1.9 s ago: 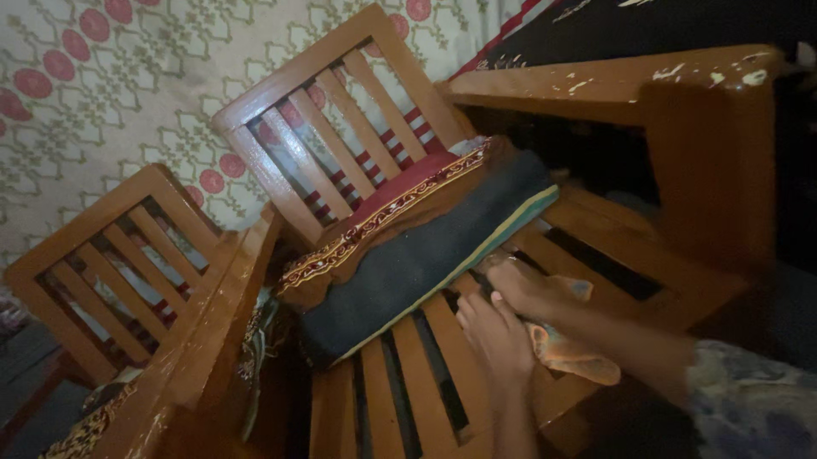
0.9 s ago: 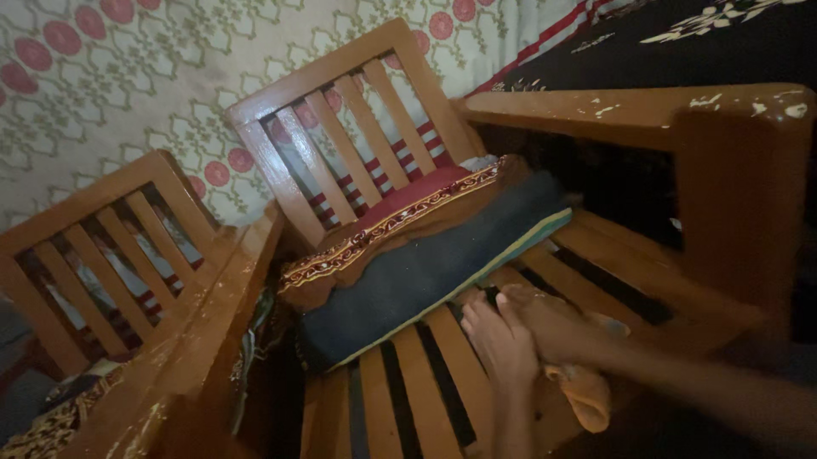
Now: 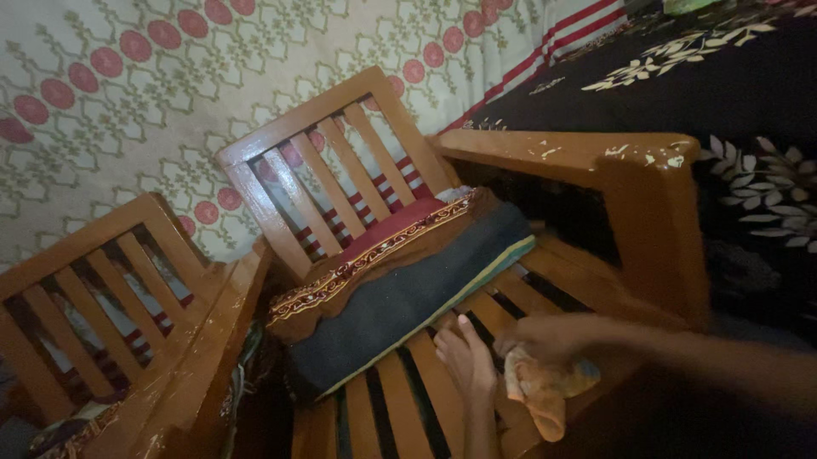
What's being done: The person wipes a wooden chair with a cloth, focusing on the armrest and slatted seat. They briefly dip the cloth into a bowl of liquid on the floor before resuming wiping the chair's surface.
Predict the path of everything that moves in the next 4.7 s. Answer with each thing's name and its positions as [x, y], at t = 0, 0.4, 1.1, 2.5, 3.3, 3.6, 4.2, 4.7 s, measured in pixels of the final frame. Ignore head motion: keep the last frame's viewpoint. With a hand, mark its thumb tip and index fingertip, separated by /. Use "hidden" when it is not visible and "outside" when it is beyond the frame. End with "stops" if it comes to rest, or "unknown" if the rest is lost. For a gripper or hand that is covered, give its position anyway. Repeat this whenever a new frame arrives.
orange cloth: [543, 385] [570, 374] [547, 350] [557, 349] [546, 345] [551, 342] [548, 350] [592, 396]
left hand: [463, 316]/[452, 323] [457, 317]/[445, 321] [467, 330]/[453, 324] [465, 341]/[451, 324] [490, 332]/[489, 316] [495, 340]/[491, 317] [494, 334]/[488, 321] [500, 355]/[492, 336]
right hand: [521, 358]/[494, 356] [531, 312]/[539, 338] [508, 319]/[515, 317] [547, 316]/[544, 312] [537, 315]/[517, 298] [548, 308]/[526, 299] [535, 320]/[532, 313] [545, 362]/[560, 353]

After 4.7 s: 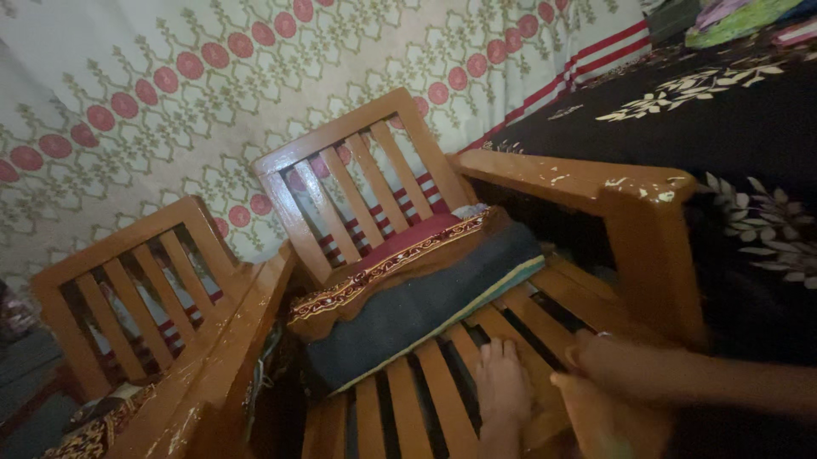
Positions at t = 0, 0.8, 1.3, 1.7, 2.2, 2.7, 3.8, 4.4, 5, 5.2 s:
orange cloth: [610, 421] [636, 420] [627, 418] [610, 402] [623, 437] [606, 421] [594, 443] [587, 445] [553, 433] [548, 429]
left hand: [518, 371]/[511, 352] [520, 350]/[501, 354] [481, 338]/[482, 347] [484, 338]/[479, 342] [480, 339]/[461, 339] [493, 341]/[468, 337] [455, 344]/[452, 343] [452, 345]/[451, 344] [447, 345]/[440, 336] [432, 349]/[430, 345]
right hand: [563, 382]/[580, 375] [569, 371]/[562, 325] [564, 395]/[553, 345] [531, 359]/[535, 319] [571, 423]/[540, 380] [551, 367]/[542, 352] [550, 423]/[527, 414] [532, 396]/[519, 393] [483, 372]/[469, 360] [490, 377]/[474, 367]

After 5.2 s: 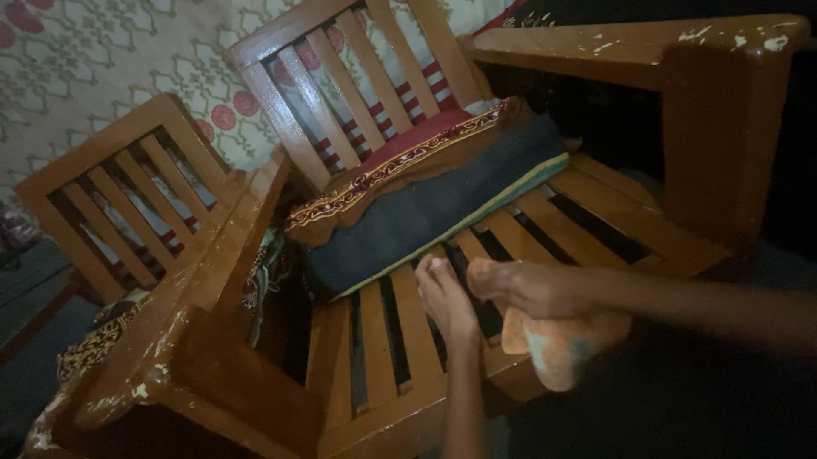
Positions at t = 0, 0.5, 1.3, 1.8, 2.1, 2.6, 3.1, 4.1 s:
orange cloth: [557, 337] [597, 349] [590, 347] [599, 307] [588, 308] [584, 318] [578, 335] [583, 287]
left hand: [434, 258]/[431, 253] [428, 256]/[432, 253] [423, 257]/[430, 256] [421, 259]/[434, 256] [426, 255]/[436, 256] [436, 254]/[441, 255] [435, 255]/[443, 255] [453, 256]/[448, 252]
right hand: [497, 286]/[480, 275] [507, 331]/[495, 338] [516, 325]/[503, 328] [506, 336]/[496, 338] [508, 353]/[483, 337] [504, 371]/[483, 345] [536, 262]/[538, 249] [491, 323]/[469, 277]

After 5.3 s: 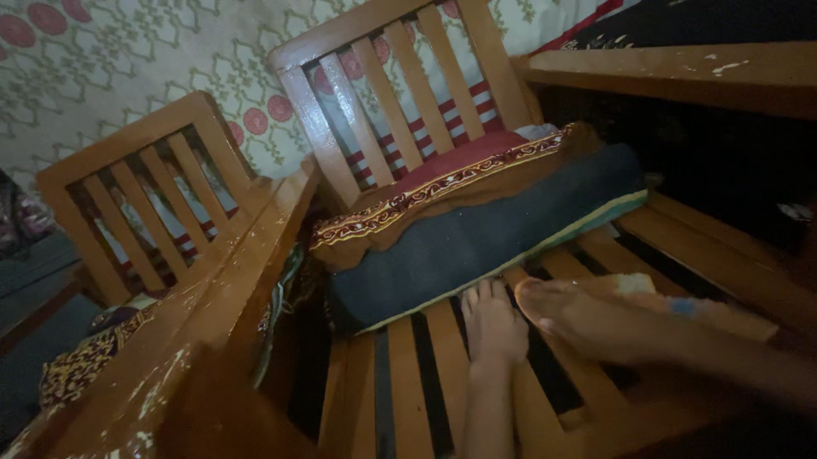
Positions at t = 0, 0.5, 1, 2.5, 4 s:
orange cloth: [638, 300] [616, 278] [623, 295] [607, 293] [579, 298]
left hand: [512, 314]/[499, 284] [506, 298]/[486, 262] [509, 292]/[485, 258] [497, 306]/[492, 272] [517, 333]/[475, 304]
right hand: [533, 325]/[522, 315] [505, 294]/[493, 269] [513, 298]/[521, 292] [520, 307]/[498, 289] [531, 353]/[523, 348]

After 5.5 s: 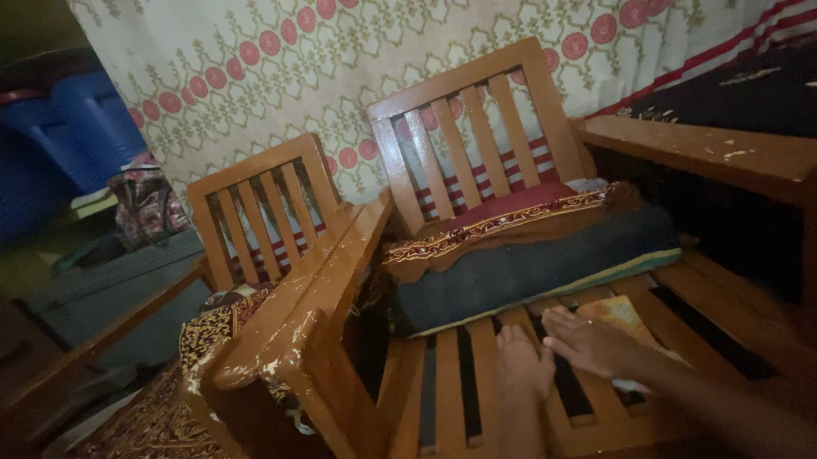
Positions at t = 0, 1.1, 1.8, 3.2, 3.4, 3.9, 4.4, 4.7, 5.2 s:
orange cloth: [615, 324] [609, 328] [599, 321] [616, 334] [608, 328] [597, 323] [604, 316] [592, 310] [600, 344]
left hand: [548, 343]/[518, 330] [541, 351]/[523, 344] [541, 346]/[520, 335] [540, 342]/[521, 337] [539, 341]/[523, 339] [542, 339]/[524, 339] [553, 329]/[528, 331] [549, 327]/[527, 324] [531, 287]/[558, 301]
right hand: [549, 343]/[549, 315] [557, 353]/[545, 344] [556, 363]/[535, 336] [551, 342]/[553, 325] [552, 345]/[540, 323] [547, 339]/[540, 327] [553, 329]/[558, 331] [554, 326]/[549, 321] [576, 267]/[570, 282]

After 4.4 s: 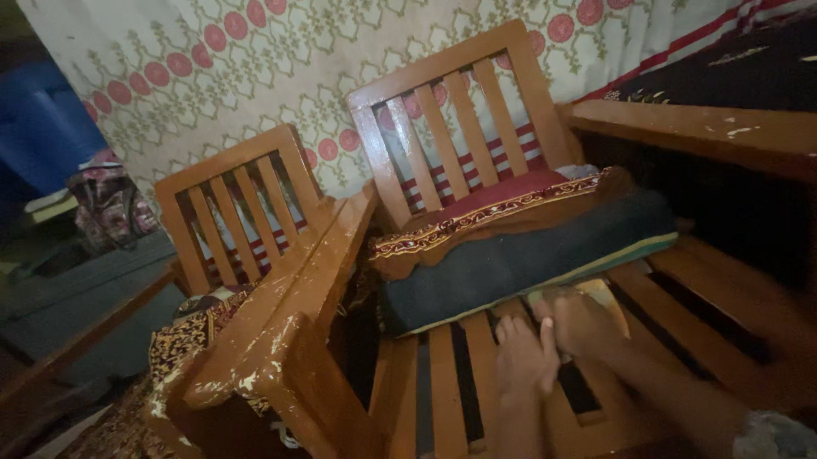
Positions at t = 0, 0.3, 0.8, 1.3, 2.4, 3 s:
orange cloth: [597, 303] [586, 297] [597, 333] [558, 349] [441, 398] [451, 403]
left hand: [547, 318]/[521, 321] [543, 317]/[519, 314] [525, 276]/[552, 289] [522, 284]/[537, 284] [521, 350]/[504, 350] [553, 365]/[536, 358]
right hand: [546, 318]/[550, 320] [547, 315]/[542, 310] [570, 253]/[564, 269] [556, 267]/[539, 279] [583, 329]/[573, 318] [590, 326]/[580, 315]

